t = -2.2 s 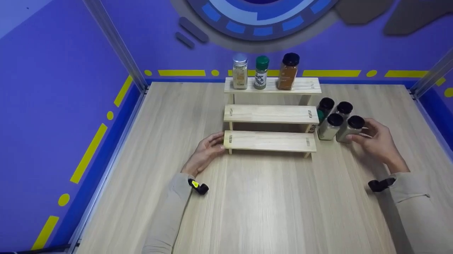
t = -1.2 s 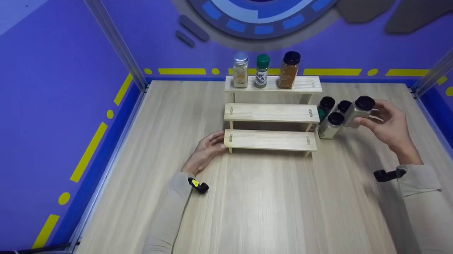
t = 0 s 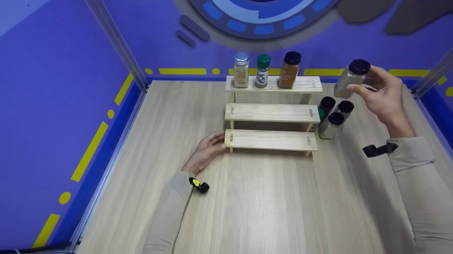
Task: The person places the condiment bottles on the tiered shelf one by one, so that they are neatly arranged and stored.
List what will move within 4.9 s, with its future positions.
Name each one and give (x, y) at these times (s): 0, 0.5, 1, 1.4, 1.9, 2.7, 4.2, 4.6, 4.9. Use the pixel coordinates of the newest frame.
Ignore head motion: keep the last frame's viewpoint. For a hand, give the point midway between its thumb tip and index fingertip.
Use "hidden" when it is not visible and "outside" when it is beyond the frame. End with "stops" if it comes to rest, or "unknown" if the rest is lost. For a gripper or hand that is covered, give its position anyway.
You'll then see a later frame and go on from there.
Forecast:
black-capped jar of gray-green spice: (351, 79) (335, 70) (317, 69) (313, 70) stops
right hand: (354, 80) (336, 72) (320, 69) (314, 69) (313, 70) (331, 73) (338, 121) (333, 126) (331, 130)

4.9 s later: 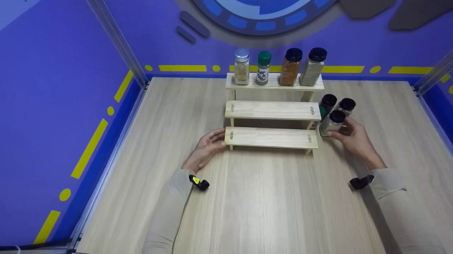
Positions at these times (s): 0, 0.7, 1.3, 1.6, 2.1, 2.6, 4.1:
black-capped jar of white powder: (333, 123) (334, 123) (343, 114) (344, 113) (339, 108) (327, 102) (277, 88)
right hand: (332, 127) (333, 127) (342, 121) (343, 118) (339, 113) (329, 107) (278, 93)

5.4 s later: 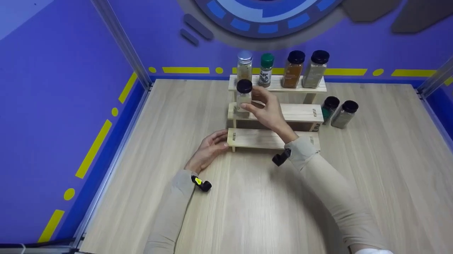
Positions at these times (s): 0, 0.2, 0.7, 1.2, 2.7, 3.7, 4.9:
right hand: (247, 101) (245, 101) (246, 103) (246, 103) (351, 99) (353, 112) (350, 115)

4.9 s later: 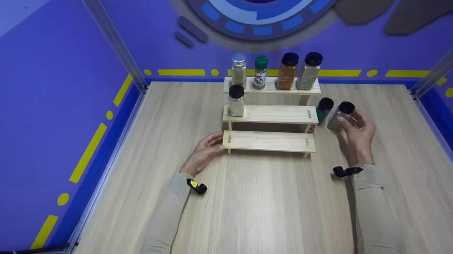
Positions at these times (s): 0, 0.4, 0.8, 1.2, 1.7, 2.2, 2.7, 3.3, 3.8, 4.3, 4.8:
black-capped jar of gray-brown spice: (341, 116) (345, 113) (352, 106) (354, 101) (341, 96) (313, 94) (305, 92) (289, 94) (277, 97) (270, 98) (265, 98)
right hand: (345, 116) (349, 113) (356, 106) (358, 101) (345, 96) (319, 93) (310, 92) (294, 94) (281, 98) (274, 98) (269, 98)

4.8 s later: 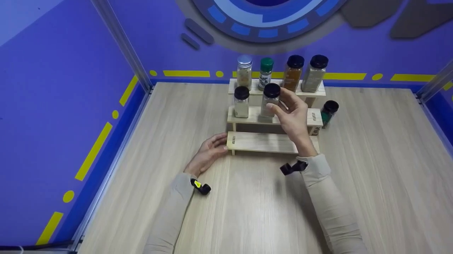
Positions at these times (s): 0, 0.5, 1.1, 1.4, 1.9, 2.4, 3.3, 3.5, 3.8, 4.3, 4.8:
right hand: (274, 100) (271, 100) (269, 102) (267, 102) (267, 103) (278, 103) (320, 105) (326, 107) (330, 112) (331, 118) (325, 122)

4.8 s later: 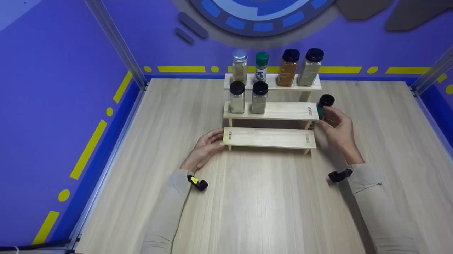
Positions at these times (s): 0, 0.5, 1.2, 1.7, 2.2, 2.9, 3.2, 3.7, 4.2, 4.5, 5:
small green-capped spice bottle: (319, 116) (318, 115) (319, 115) (322, 117) (325, 117) (334, 112) (339, 110) (343, 104) (340, 102) (335, 101) (330, 98)
right hand: (321, 116) (314, 120) (314, 121) (317, 122) (321, 122) (332, 119) (337, 116) (339, 111) (335, 110) (332, 108) (327, 105)

